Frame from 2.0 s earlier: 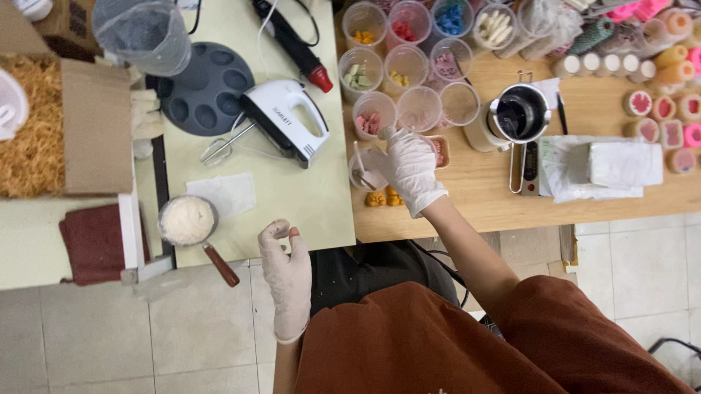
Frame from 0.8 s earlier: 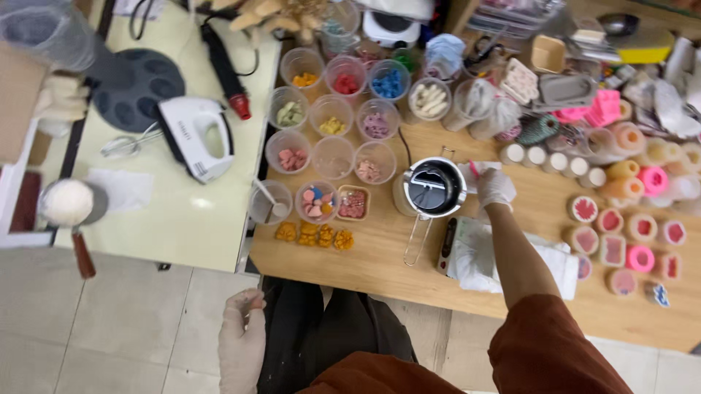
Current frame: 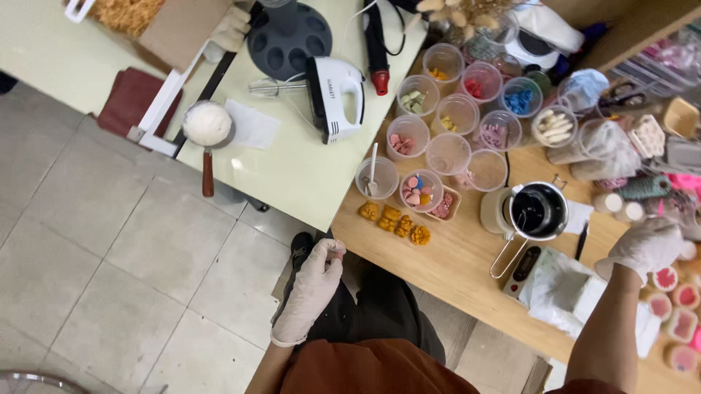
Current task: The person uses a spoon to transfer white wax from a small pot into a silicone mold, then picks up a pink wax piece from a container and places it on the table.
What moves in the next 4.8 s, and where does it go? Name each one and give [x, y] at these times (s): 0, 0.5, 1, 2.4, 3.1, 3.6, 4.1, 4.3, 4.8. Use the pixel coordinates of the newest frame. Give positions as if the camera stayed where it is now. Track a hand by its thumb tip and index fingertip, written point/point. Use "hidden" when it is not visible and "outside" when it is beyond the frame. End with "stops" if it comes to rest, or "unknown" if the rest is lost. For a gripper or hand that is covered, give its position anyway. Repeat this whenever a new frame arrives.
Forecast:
small pink plastic knife tool: [529, 197] [380, 159] [376, 155] [270, 272] [269, 276] [274, 280] [263, 269] [261, 272] [258, 272]
left hand: [338, 258]/[338, 248] [363, 219]/[353, 195] [319, 230]/[323, 212] [260, 237]/[277, 254] [263, 238]/[279, 260] [263, 237]/[279, 260] [256, 239]/[274, 257] [258, 240]/[275, 259] [261, 252]/[275, 259]
right hand: [662, 217]/[654, 222] [384, 171]/[389, 164] [387, 161]/[395, 156] [277, 270]/[280, 271] [277, 272]/[279, 274] [279, 276]/[283, 278] [270, 265]/[273, 268] [268, 267]/[270, 270] [264, 269]/[267, 272]

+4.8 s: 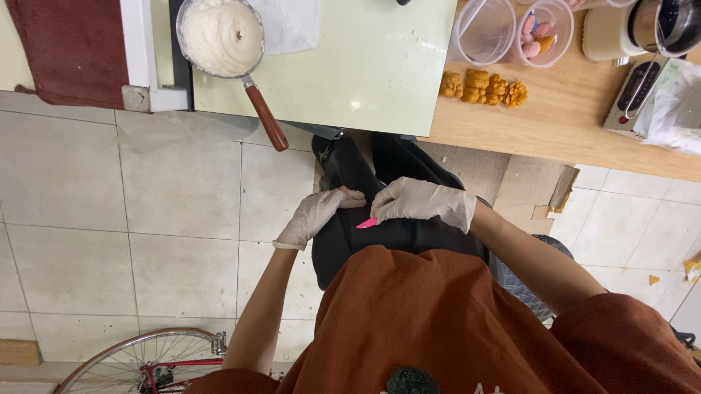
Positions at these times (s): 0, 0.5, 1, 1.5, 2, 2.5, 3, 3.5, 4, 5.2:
small pink plastic knife tool: [368, 223] [404, 211] [416, 220] [288, 66] [266, 59] [429, 57] [432, 32] [443, 10] [440, 6] [437, 65]
small metal pot with wooden handle: [220, 35] [220, 35] [220, 35] [220, 35] [206, 48] [224, 60] stops
left hand: [341, 195]/[354, 196] [375, 188]/[390, 198] [379, 186]/[394, 197] [250, 154]/[260, 144] [266, 127]/[272, 121] [251, 142]/[251, 134] [317, 162]/[293, 146] [351, 162]/[331, 145] [350, 163]/[329, 146] [346, 169]/[326, 153]
right hand: [377, 219]/[376, 219] [415, 203]/[413, 202] [427, 218]/[425, 217] [306, 76]/[298, 62] [290, 77]/[280, 55] [445, 66]/[446, 58] [433, 45]/[440, 46] [452, 19]/[456, 24] [446, 16]/[454, 27] [441, 72]/[444, 80]

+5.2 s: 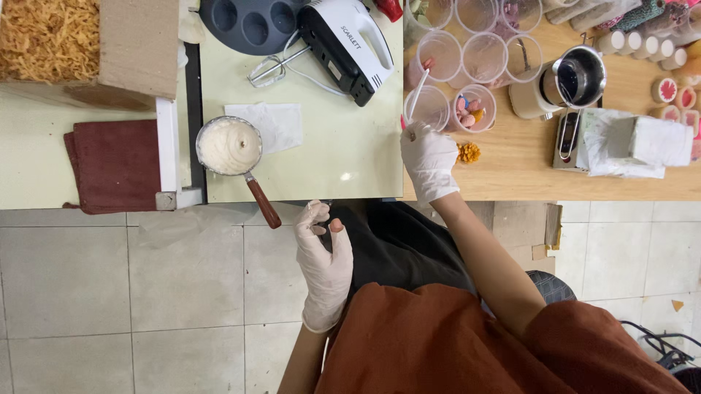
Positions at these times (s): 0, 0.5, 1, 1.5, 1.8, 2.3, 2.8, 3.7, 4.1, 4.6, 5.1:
small pink plastic knife tool: [403, 124] [390, 120] [379, 128] [372, 147] [388, 125] [388, 152] [371, 177] [347, 181] [291, 146] [245, 128] [274, 138]
small metal pot with wooden handle: [229, 146] [229, 146] [229, 146] [229, 146] [229, 146] [229, 146] [229, 146] [229, 146] [229, 146] [215, 134] [217, 136]
left hand: [338, 220]/[320, 208] [337, 222]/[321, 209] [339, 224]/[322, 210] [346, 227]/[330, 214] [344, 232]/[329, 216] [336, 233]/[330, 218] [332, 230]/[336, 221] [326, 223]/[336, 208] [277, 219]/[298, 216] [259, 184]/[267, 178] [258, 186]/[267, 180]
right hand: [408, 129]/[411, 135] [396, 124]/[402, 132] [389, 127]/[396, 133] [383, 149]/[385, 152] [395, 131]/[397, 133] [395, 157]/[398, 163] [380, 185]/[380, 187] [355, 184]/[357, 184] [303, 156]/[302, 158] [269, 136]/[257, 126] [295, 147]/[283, 136]

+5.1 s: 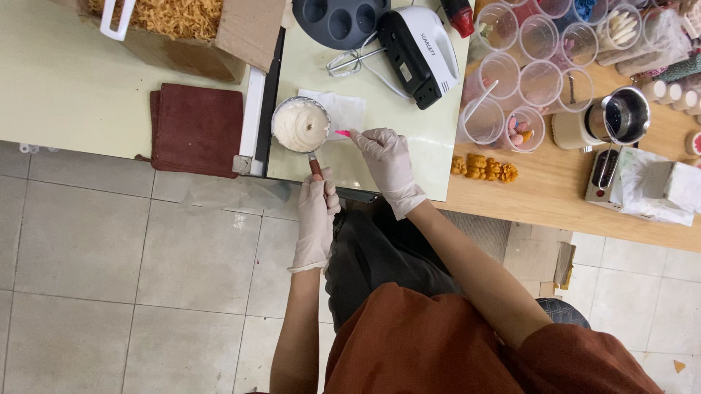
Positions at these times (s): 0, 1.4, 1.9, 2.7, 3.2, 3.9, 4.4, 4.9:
small pink plastic knife tool: [344, 134] outside [664, 131] [664, 131] hidden hidden hidden hidden
small metal pot with wooden handle: [301, 124] [336, 135] [336, 135] [336, 135] [310, 128] [317, 118] [348, 105] [468, 10]
long white plastic spoon: [479, 103] [479, 103] [479, 103] [479, 103] [514, 108] [506, 110] [583, 72] [497, 55]
right hand: [360, 144]/[352, 133] outside [649, 114]/[649, 118] [515, 109]/[514, 94] [534, 109]/[530, 100] [515, 105]/[520, 92] [635, 58]/[694, 30] [552, 79]/[542, 48]

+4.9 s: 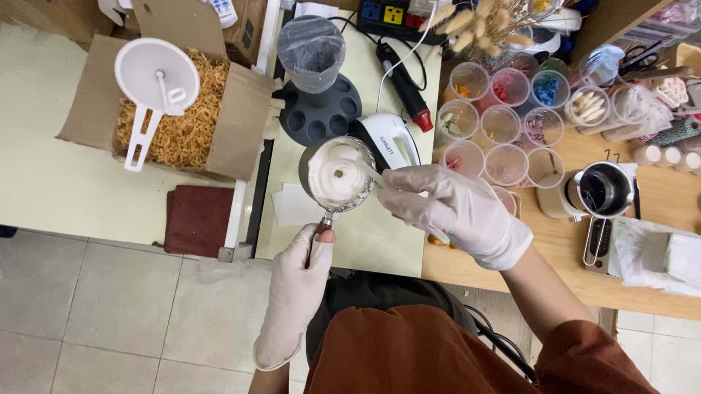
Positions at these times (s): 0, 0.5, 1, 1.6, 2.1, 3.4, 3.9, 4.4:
small metal pot with wooden handle: [338, 173] [332, 134] [315, 89] [255, 27] [210, 40] [212, 47] [220, 44] outside
long white plastic spoon: [386, 184] [412, 144] [390, 106] [390, 27] [393, 9] [326, 53] [326, 41] [332, 46]
left hand: [329, 235]/[334, 240] [325, 207]/[319, 200] [306, 170]/[308, 171] [269, 115]/[275, 120] [236, 122]/[245, 127] [238, 127]/[246, 130] [251, 135]/[250, 136] [285, 39]/[271, 38]
right hand: [410, 211]/[394, 194] [422, 153]/[418, 142] [405, 101]/[397, 100] [429, 18]/[418, 21] outside [336, 62]/[325, 56] [353, 63]/[331, 50] [358, 66]/[336, 52]

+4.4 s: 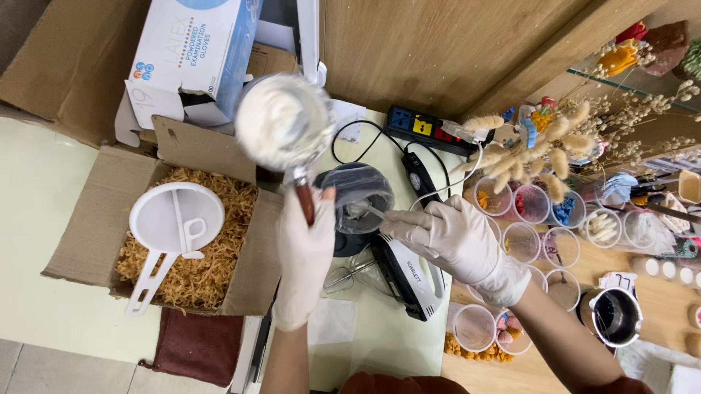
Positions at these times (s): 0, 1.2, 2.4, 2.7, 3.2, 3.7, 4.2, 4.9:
small metal pot with wooden handle: [284, 120] [320, 107] [334, 169] [350, 202] [358, 226] [382, 247] [372, 218] [314, 183]
long white plastic spoon: [383, 217] [390, 220] [438, 224] [440, 253] [449, 246] [468, 283] [450, 187] [433, 195]
left hand: [329, 195]/[312, 188] [332, 172]/[332, 161] [360, 257]/[349, 237] [378, 285]/[367, 277] [350, 309]/[346, 301] [341, 322]/[328, 308] [337, 277]/[315, 276] [297, 242]/[280, 247]
right hand: [410, 239]/[389, 226] [432, 250]/[399, 235] [487, 256]/[483, 247] [463, 276]/[459, 260] [477, 255]/[462, 242] [503, 291]/[495, 287] [487, 176]/[470, 179] [476, 184]/[463, 188]

